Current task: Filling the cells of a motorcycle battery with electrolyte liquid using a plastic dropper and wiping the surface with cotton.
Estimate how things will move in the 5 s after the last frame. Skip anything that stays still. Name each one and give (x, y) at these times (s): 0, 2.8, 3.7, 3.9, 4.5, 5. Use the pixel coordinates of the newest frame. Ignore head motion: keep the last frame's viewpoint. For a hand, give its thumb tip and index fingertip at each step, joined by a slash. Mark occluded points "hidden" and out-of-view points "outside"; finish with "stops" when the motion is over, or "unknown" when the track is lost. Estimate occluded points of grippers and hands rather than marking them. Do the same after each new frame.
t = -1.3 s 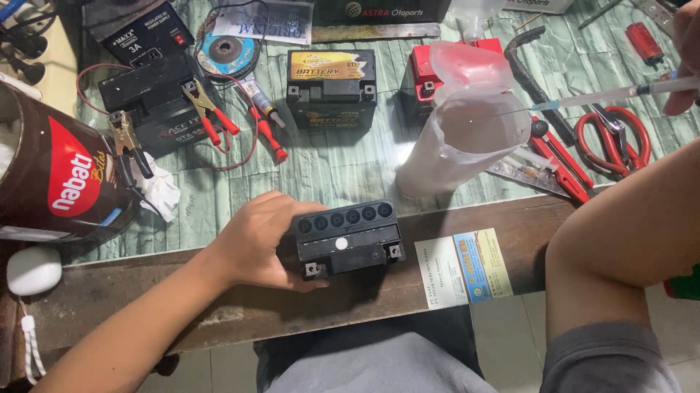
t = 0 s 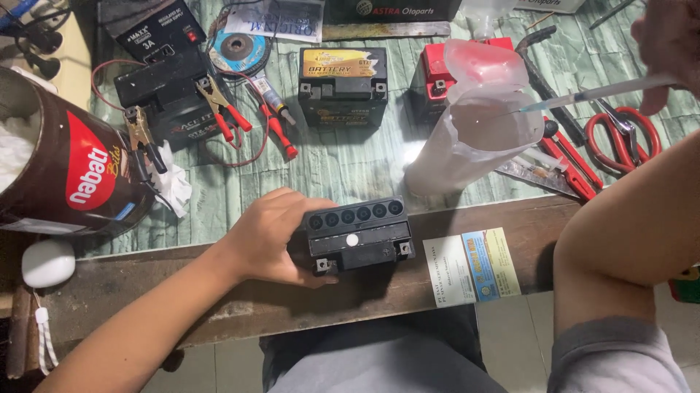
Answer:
clear plastic syringe dropper: (599, 93) (462, 144) (330, 211) (323, 214) (324, 217) (326, 219)
right hand: (667, 117)/(674, 77) (476, 130)/(477, 132) (333, 207)/(333, 205) (328, 213)/(330, 217) (362, 211)/(376, 228) (337, 217)/(351, 210)

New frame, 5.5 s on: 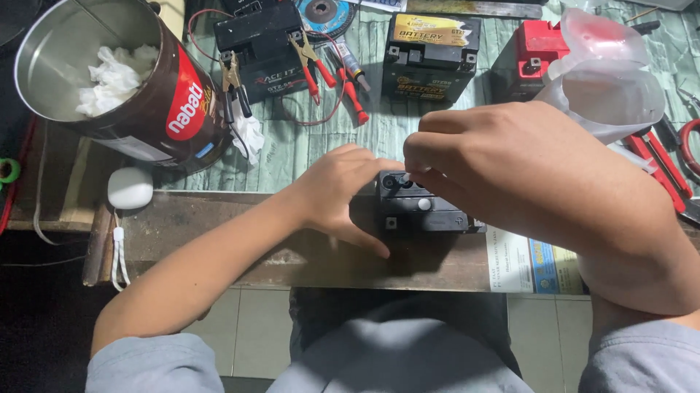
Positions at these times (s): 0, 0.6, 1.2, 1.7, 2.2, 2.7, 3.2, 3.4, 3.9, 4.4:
clear plastic syringe dropper: (414, 171) (423, 167) (419, 157) (420, 149) (426, 156) (434, 152) stops
left hand: (386, 249)/(404, 170) (406, 181)/(405, 179) (408, 181)/(404, 175) (409, 183)/(402, 174) (399, 187)/(407, 172) (353, 175)/(383, 166) (378, 200)/(405, 170) (410, 272)/(411, 154) (420, 241)/(418, 166) (419, 239)/(417, 166)
right hand: (418, 167)/(452, 173) (442, 167)/(446, 161) (431, 123)/(435, 133) (428, 97)/(433, 119) (484, 97)/(474, 81) (559, 95)/(551, 49) (551, 218)/(546, 205) (450, 256)/(478, 192) (441, 236)/(461, 153) (437, 236)/(451, 158)

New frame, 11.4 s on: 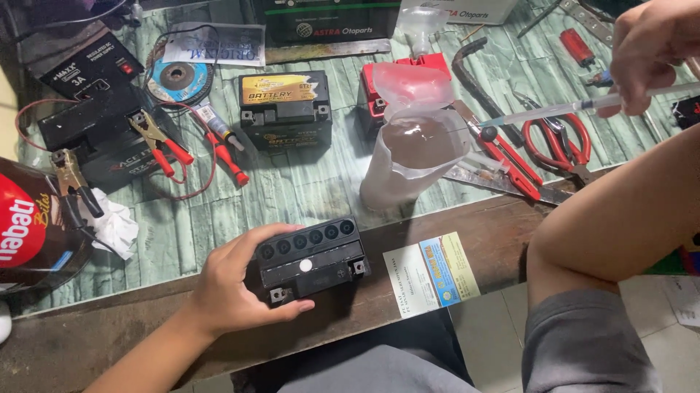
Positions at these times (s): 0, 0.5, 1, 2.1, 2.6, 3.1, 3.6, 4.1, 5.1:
clear plastic syringe dropper: hidden (605, 101) (602, 102) (564, 101) (563, 100) (557, 95) (552, 90) (546, 94) (545, 79)

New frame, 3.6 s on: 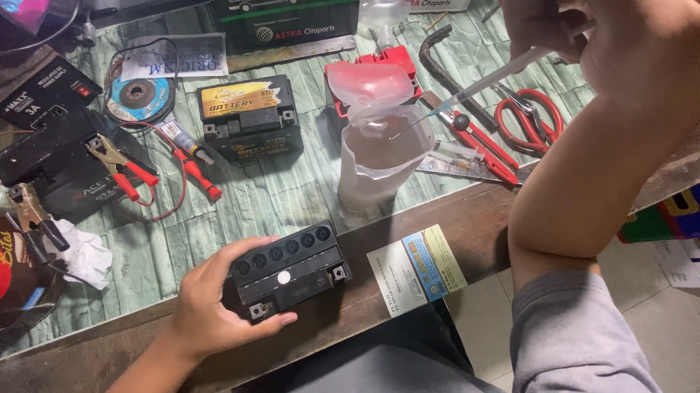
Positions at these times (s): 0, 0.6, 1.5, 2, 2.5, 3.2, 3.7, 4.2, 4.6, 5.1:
clear plastic syringe dropper: (505, 71) (503, 75) (510, 59) (347, 172) (266, 228) (256, 241) (258, 234) (254, 230) (253, 227) (255, 218)
left hand: (296, 316)/(264, 243) (296, 317)/(265, 243) (294, 316)/(265, 244) (171, 314)/(232, 234) (205, 268)/(216, 242) (243, 274)/(237, 255) (248, 260)/(230, 254) (245, 262)/(239, 260) (241, 266)/(242, 259) (249, 259)/(241, 257)
right hand: (607, 50)/(583, 49) (595, 48)/(586, 35) (624, 22)/outside (310, 167)/(315, 182) (241, 242)/(245, 248) (245, 259)/(232, 270) (239, 249)/(183, 244) (230, 245)/(212, 228) (220, 257)/(231, 236) (203, 234)/(228, 225)

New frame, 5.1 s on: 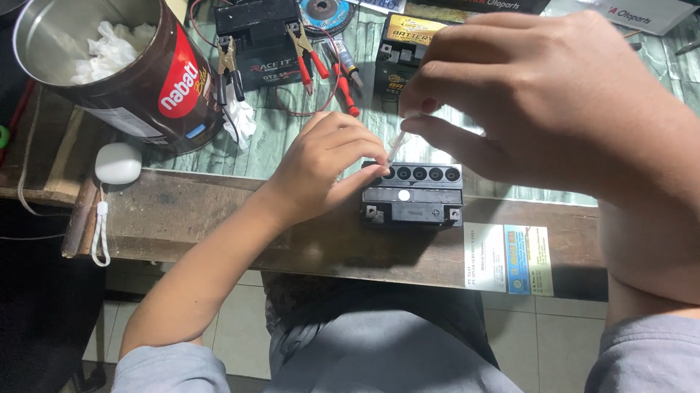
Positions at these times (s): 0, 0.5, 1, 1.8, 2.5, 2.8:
clear plastic syringe dropper: (399, 140) (408, 129) (415, 136) (406, 136) stops
left hand: (386, 170)/(381, 165) (386, 168)/(384, 166) (382, 176)/(383, 165) (330, 225)/(326, 173) (330, 219)/(311, 162) (330, 219)/(316, 166)
right hand: (404, 110)/(426, 112) (420, 81)/(440, 91) (429, 151)/(420, 61) (487, 258)/(490, 225) (493, 243)/(505, 213) (494, 243)/(500, 225)

